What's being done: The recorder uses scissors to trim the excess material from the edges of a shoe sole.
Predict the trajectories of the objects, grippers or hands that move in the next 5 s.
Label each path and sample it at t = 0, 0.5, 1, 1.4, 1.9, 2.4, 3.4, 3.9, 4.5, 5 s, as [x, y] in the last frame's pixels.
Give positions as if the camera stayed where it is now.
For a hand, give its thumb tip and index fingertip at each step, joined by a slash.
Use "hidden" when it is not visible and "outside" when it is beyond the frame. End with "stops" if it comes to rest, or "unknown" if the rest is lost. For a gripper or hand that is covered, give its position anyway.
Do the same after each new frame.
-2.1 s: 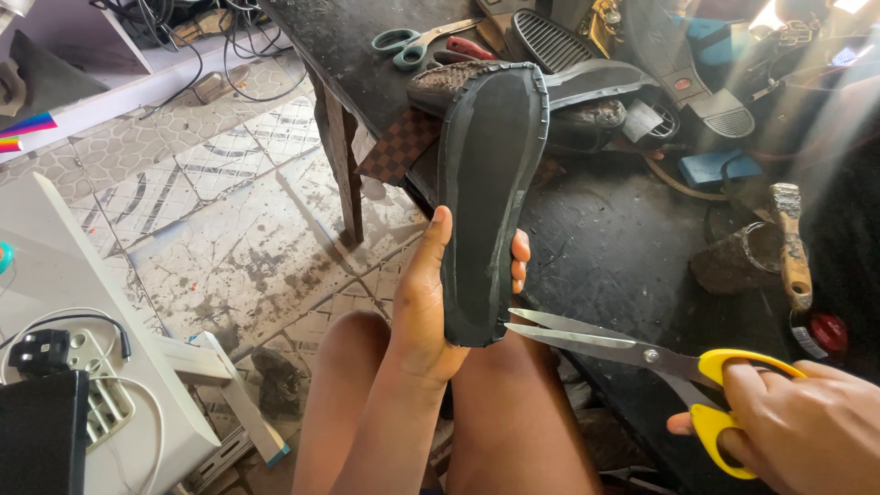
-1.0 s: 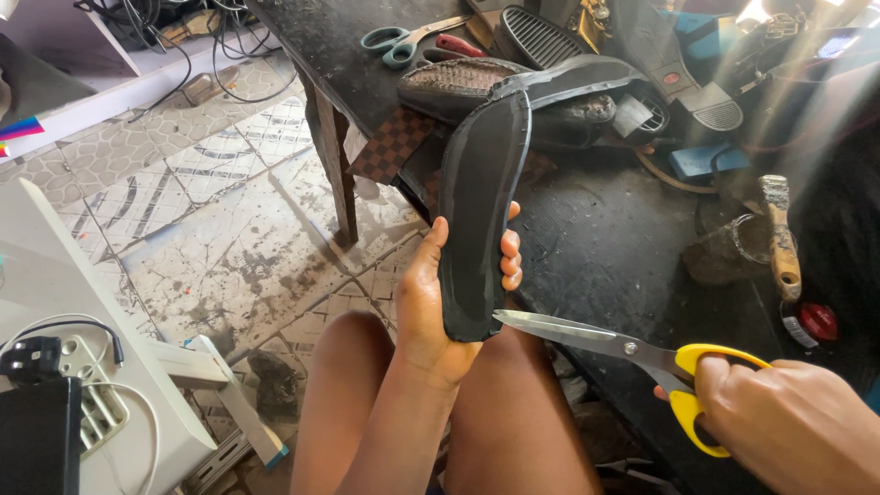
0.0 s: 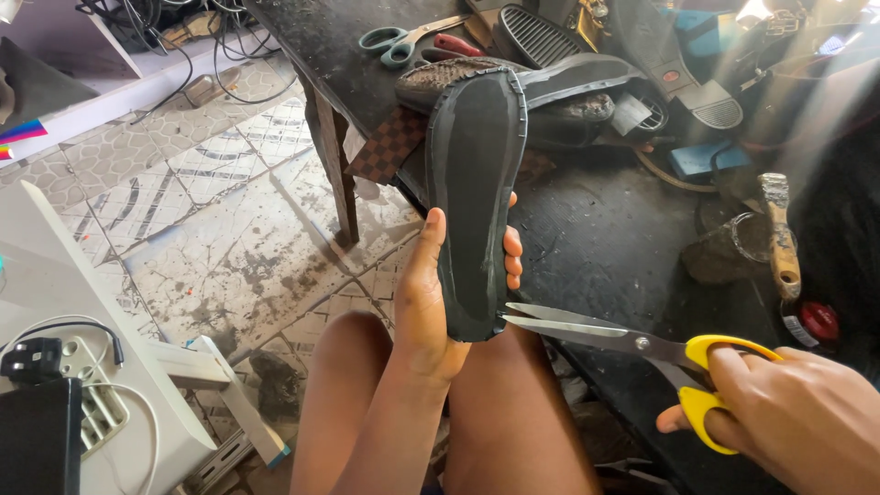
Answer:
black shoe sole: [474, 203] [481, 204] [485, 208] [486, 210] [465, 203] [468, 207] [470, 210] [468, 221] [459, 206] [466, 214]
yellow-handled scissors: [642, 344] [641, 337] [622, 346] [649, 327] [634, 348] [639, 351] [639, 351] [632, 336] [644, 336] [641, 338]
right hand: [709, 410]/[746, 402] [679, 406]/[755, 388] [660, 412]/[681, 401] [680, 390]/[695, 389] [700, 419]/[734, 412] [704, 415]/[752, 405] [680, 406]/[753, 398] [705, 391]/[737, 381] [696, 395]/[751, 389] [690, 396]/[756, 380]

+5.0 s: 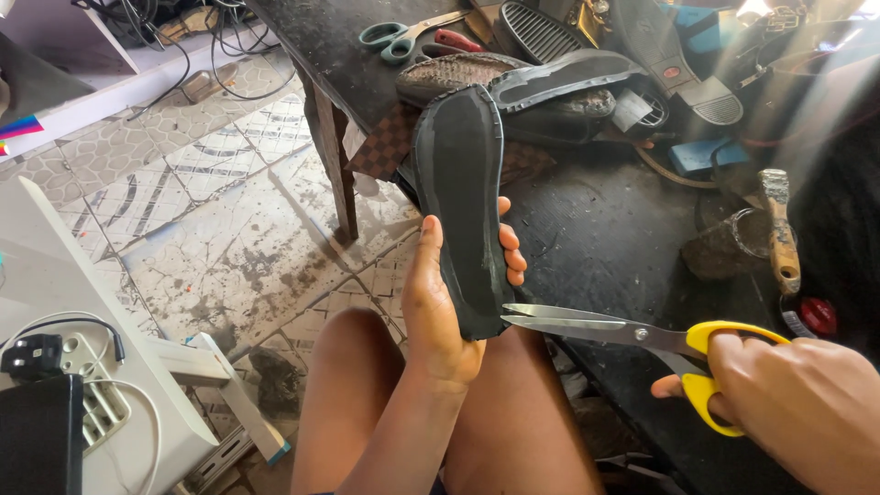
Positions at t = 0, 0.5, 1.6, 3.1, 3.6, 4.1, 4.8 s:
black shoe sole: [463, 210] [457, 219] [537, 198] [410, 201] [422, 204] [428, 206] [442, 220]
yellow-handled scissors: [639, 334] [623, 329] [665, 218] [553, 306] [552, 303] [565, 313] [567, 324]
left hand: [426, 216]/[498, 202] [424, 224]/[484, 205] [473, 223]/[465, 180] [361, 203]/[426, 185] [377, 200]/[439, 190] [389, 206]/[448, 196] [402, 220]/[462, 203]
right hand: [689, 392]/[755, 375] [695, 380]/[718, 367] [589, 276]/[581, 283] [583, 350]/[594, 325] [602, 347]/[612, 323] [608, 365]/[624, 343] [632, 371]/[642, 354]

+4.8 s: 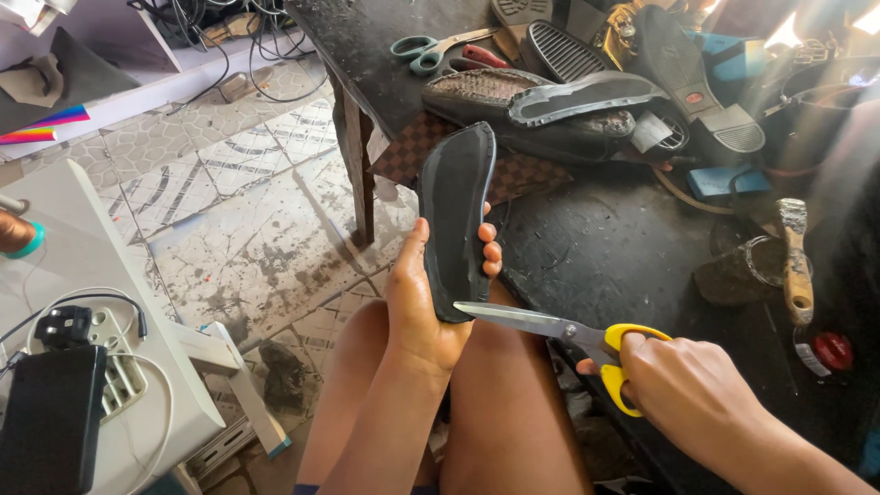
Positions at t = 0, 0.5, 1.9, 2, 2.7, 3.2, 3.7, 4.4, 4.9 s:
black shoe sole: [457, 220] [449, 204] [501, 222] [501, 222] [482, 207] [482, 204] [416, 208] [484, 232] [480, 225]
yellow-handled scissors: [571, 331] [630, 325] [607, 282] [609, 280] [621, 244] [607, 257] [570, 263] [619, 283] [617, 261]
left hand: [419, 217]/[477, 205] [408, 204]/[476, 191] [471, 227]/[522, 215] [473, 228]/[523, 216] [451, 222]/[504, 203] [460, 223]/[508, 201] [380, 214]/[429, 187] [464, 236]/[500, 218] [465, 237]/[500, 213]
right hand: [631, 382]/[642, 367] [648, 370]/[674, 385] [540, 316]/[538, 326] [540, 313]/[534, 328] [552, 293]/[529, 297] [537, 300]/[540, 304] [539, 317]/[550, 314] [539, 314]/[526, 320] [551, 300]/[539, 312]

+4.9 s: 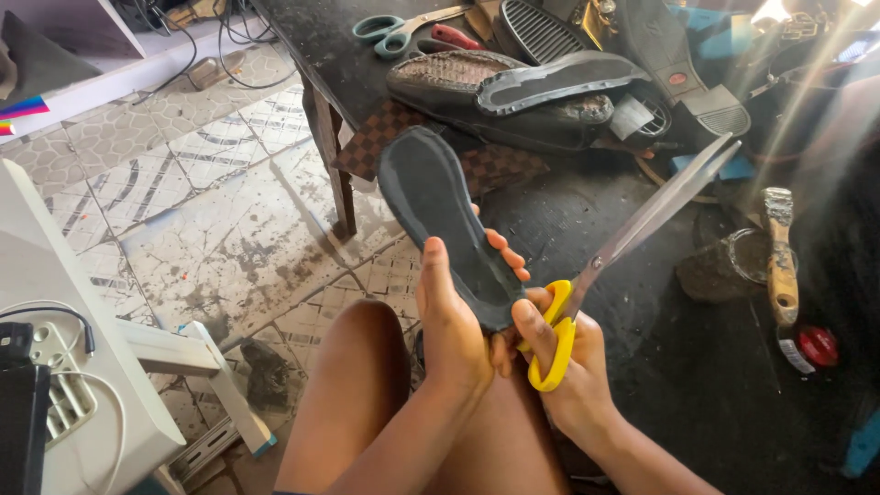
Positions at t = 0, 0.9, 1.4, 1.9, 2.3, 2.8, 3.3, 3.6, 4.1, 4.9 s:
black shoe sole: [448, 227] [451, 244] [453, 230] [425, 221] [441, 251] [411, 225] [323, 238] [321, 241] [320, 246] [321, 262]
yellow-handled scissors: [597, 263] [607, 271] [600, 255] [664, 223] [685, 248] [632, 223] [516, 300] [503, 300] [498, 308] [492, 311]
left hand: [430, 242]/[470, 214] [438, 248]/[476, 230] [447, 248]/[482, 222] [502, 276]/[490, 201] [484, 262]/[495, 231] [450, 233]/[461, 184] [296, 217]/[343, 195] [285, 220]/[326, 199] [292, 225]/[340, 203] [293, 245]/[341, 223]
right hand: [527, 307]/[516, 318] [507, 327]/[502, 313] [522, 319]/[525, 322] [576, 269]/[564, 268] [588, 261]/[582, 247] [549, 267]/[540, 272] [504, 378]/[516, 348] [499, 375]/[523, 361] [503, 391]/[534, 373] [510, 389]/[536, 380]

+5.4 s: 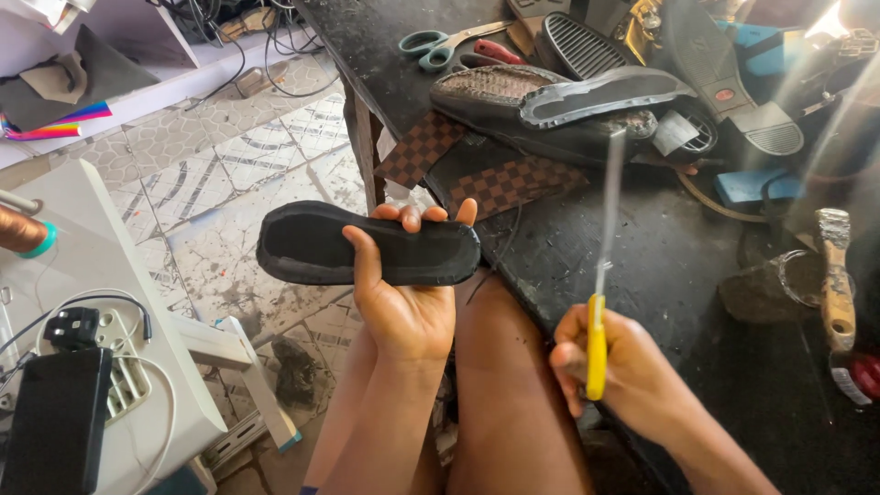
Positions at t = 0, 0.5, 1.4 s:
black shoe sole: [369, 247] [432, 255] [410, 256]
yellow-handled scissors: [604, 268] [655, 260] [605, 266]
left hand: [345, 229]/[390, 215] [421, 238]/[467, 230] [400, 237]/[446, 207]
right hand: [545, 350]/[565, 360] [568, 320]/[542, 309] [543, 342]/[554, 338]

